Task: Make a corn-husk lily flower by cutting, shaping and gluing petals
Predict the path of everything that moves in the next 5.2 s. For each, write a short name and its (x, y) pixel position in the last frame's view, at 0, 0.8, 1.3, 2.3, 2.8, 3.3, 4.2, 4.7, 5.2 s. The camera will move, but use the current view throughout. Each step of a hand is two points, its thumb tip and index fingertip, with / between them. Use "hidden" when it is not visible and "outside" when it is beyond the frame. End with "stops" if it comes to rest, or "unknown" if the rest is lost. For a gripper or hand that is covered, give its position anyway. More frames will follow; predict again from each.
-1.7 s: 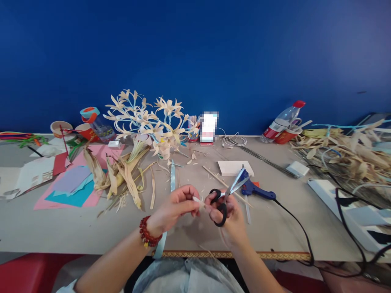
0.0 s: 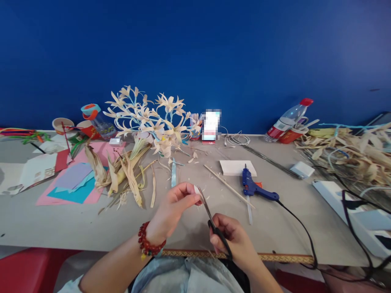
black-handled scissors: (212, 221) (213, 222) (213, 222) (213, 223) (214, 223) (234, 201) (230, 199) (211, 217) (210, 216)
small corn-husk petal: (197, 191) (199, 192) (200, 194) (200, 196) (201, 197) (205, 208) (201, 201) (198, 191) (196, 190)
left hand: (200, 195)/(194, 199) (204, 197)/(199, 199) (206, 199)/(199, 201) (205, 202)/(197, 202) (207, 203)/(198, 204) (209, 211)/(202, 213) (206, 203)/(201, 206) (203, 196)/(200, 200) (201, 194)/(198, 198)
right hand: (209, 237)/(217, 236) (214, 243)/(218, 237) (212, 240)/(219, 237) (212, 240)/(220, 237) (212, 240)/(221, 239) (214, 218)/(216, 206) (210, 211)/(214, 204) (211, 237)/(213, 235) (209, 234)/(209, 232)

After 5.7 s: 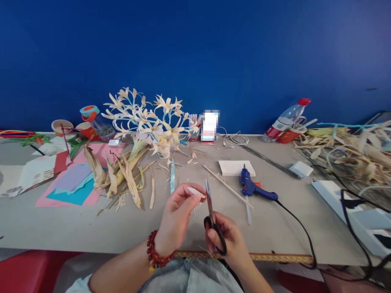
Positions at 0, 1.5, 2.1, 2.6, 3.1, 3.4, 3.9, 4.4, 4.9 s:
black-handled scissors: (211, 215) (213, 224) (214, 225) (214, 225) (219, 210) (216, 204) (211, 203) (204, 206) (204, 206)
small corn-husk petal: (195, 191) (198, 196) (200, 199) (199, 200) (197, 200) (196, 195) (193, 188) (190, 193) (191, 185)
left hand: (200, 195)/(200, 197) (206, 202)/(198, 205) (206, 208)/(196, 208) (207, 207)/(199, 210) (202, 205)/(196, 207) (201, 199)/(196, 200) (193, 189)/(189, 190) (190, 191)/(191, 192) (188, 186)/(190, 189)
right hand: (208, 230)/(212, 233) (210, 241)/(221, 239) (213, 246)/(220, 241) (214, 244)/(221, 242) (212, 218)/(226, 224) (225, 213)/(225, 205) (218, 212)/(220, 201) (196, 190)/(189, 184) (194, 185)/(193, 187)

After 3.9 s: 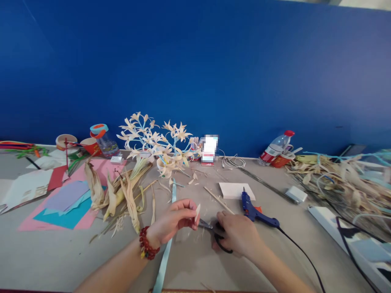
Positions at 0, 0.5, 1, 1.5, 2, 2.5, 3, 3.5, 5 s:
left hand: (198, 212)/(194, 214) (195, 214)/(196, 216) (192, 209)/(194, 212) (186, 206)/(186, 210) (189, 210)/(191, 214) (190, 209)/(191, 214) (191, 211)/(194, 217) (191, 211)/(196, 213) (192, 211)/(196, 214)
right hand: (221, 240)/(222, 227) (201, 213)/(195, 207) (198, 207)/(197, 210) (205, 208)/(204, 213) (203, 211)/(202, 215) (204, 209)/(204, 213) (202, 209)/(202, 215) (203, 210)/(203, 216) (198, 213)/(198, 210)

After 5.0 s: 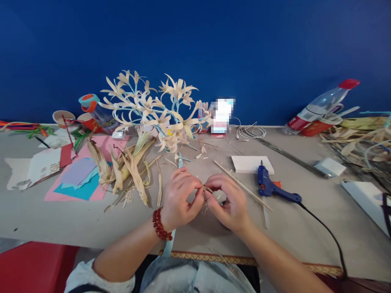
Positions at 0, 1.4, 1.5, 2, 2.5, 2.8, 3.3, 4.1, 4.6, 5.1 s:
small corn-husk petal: (206, 189) (206, 187) (203, 185) (205, 185) (205, 187) (204, 185) (206, 186) (202, 182) (205, 196) (204, 185)
left hand: (200, 189)/(204, 193) (198, 189)/(200, 194) (196, 187)/(198, 193) (197, 187)/(199, 193) (197, 186)/(199, 192) (197, 186)/(200, 191) (199, 187)/(201, 192) (196, 186)/(197, 191) (203, 199)/(201, 203) (203, 185)/(200, 187)
right hand: (207, 191)/(206, 190) (213, 184)/(212, 189) (220, 179)/(219, 184) (214, 182)/(214, 187) (212, 182)/(212, 187) (207, 189)/(205, 187) (214, 185)/(211, 184) (221, 181)/(220, 183) (209, 197)/(208, 199) (208, 179)/(209, 184)

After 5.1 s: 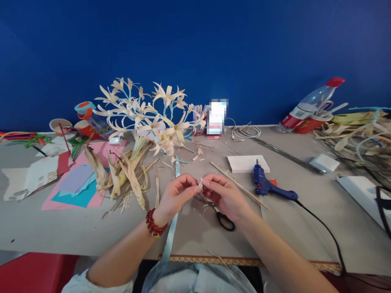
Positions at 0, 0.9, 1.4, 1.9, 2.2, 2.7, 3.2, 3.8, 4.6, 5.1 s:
small corn-husk petal: (200, 186) (198, 187) (205, 184) (207, 184) (200, 189) (200, 189) (201, 188) (200, 190) (209, 156) (209, 144)
left hand: (198, 186)/(196, 189) (193, 190)/(198, 191) (185, 184)/(190, 186) (188, 188)/(192, 191) (194, 190)/(198, 194) (194, 190)/(196, 195) (192, 189)/(194, 195) (190, 190)/(201, 188) (191, 178)/(192, 184) (191, 180)/(193, 186)
right hand: (203, 181)/(205, 186) (203, 189)/(200, 188) (211, 186)/(211, 190) (213, 186)/(213, 189) (202, 192)/(201, 190) (206, 190)/(203, 185) (208, 189)/(207, 186) (204, 191)/(203, 194) (211, 158)/(211, 160) (214, 144)/(211, 148)

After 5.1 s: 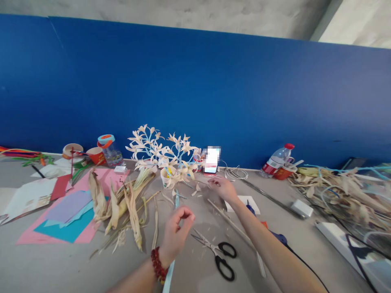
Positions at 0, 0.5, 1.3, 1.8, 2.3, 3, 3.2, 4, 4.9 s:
long corn-husk strip: (156, 225) (156, 225) (156, 225) (156, 225) (159, 218) (162, 212) (159, 221) (208, 250) (210, 243)
left hand: (193, 214)/(193, 221) (168, 192)/(168, 193) (152, 228)/(148, 236) (183, 222)/(183, 227) (178, 226)/(176, 233) (153, 223)/(151, 229) (154, 232)/(152, 240) (200, 256)/(195, 266) (199, 256)/(199, 271)
right hand: (210, 182)/(208, 185) (224, 237)/(222, 243) (228, 251)/(224, 252) (230, 255)/(225, 255) (225, 254)/(220, 252) (228, 262)/(225, 250) (230, 260)/(226, 252) (206, 247)/(206, 262) (204, 256)/(209, 263)

